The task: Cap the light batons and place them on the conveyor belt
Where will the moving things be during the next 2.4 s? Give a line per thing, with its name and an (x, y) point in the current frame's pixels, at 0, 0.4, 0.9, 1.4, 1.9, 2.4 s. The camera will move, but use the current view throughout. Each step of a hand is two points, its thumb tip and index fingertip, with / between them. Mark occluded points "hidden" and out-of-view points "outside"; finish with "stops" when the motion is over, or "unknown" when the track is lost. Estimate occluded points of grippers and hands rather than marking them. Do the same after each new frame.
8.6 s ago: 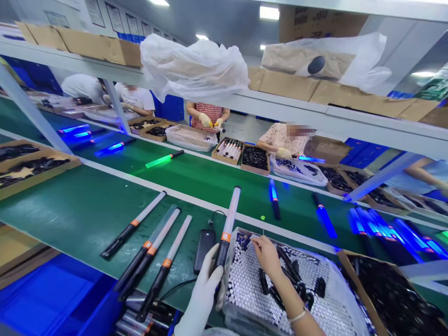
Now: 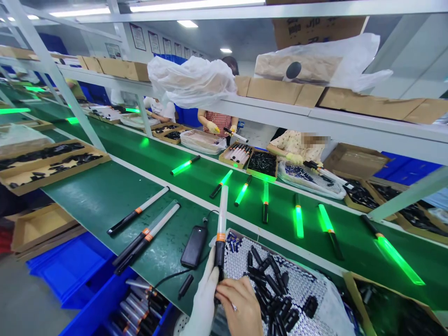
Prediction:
light baton with black handle and orange ring: (221, 239) (211, 240) (215, 235) (222, 234) (222, 245) (213, 245)
left hand: (220, 274)/(221, 260) (207, 268)/(204, 250) (211, 271)/(209, 243) (212, 267)/(213, 248) (216, 270)/(222, 268) (208, 270)/(212, 265)
right hand: (218, 292)/(213, 291) (238, 249)/(234, 247) (237, 241)/(234, 239) (215, 263)/(213, 262) (243, 256)/(237, 251) (239, 243)/(235, 243)

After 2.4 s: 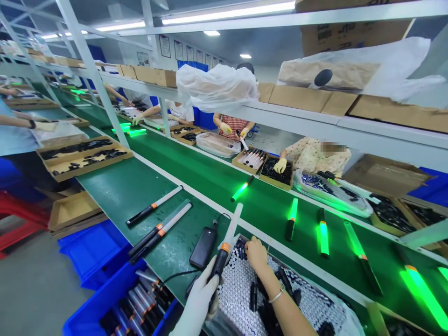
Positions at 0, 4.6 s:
light baton with black handle and orange ring: (225, 248) (267, 246)
left hand: (218, 273)/(222, 268) (243, 282)/(248, 274)
right hand: (250, 250)/(246, 250) (266, 288)/(256, 280)

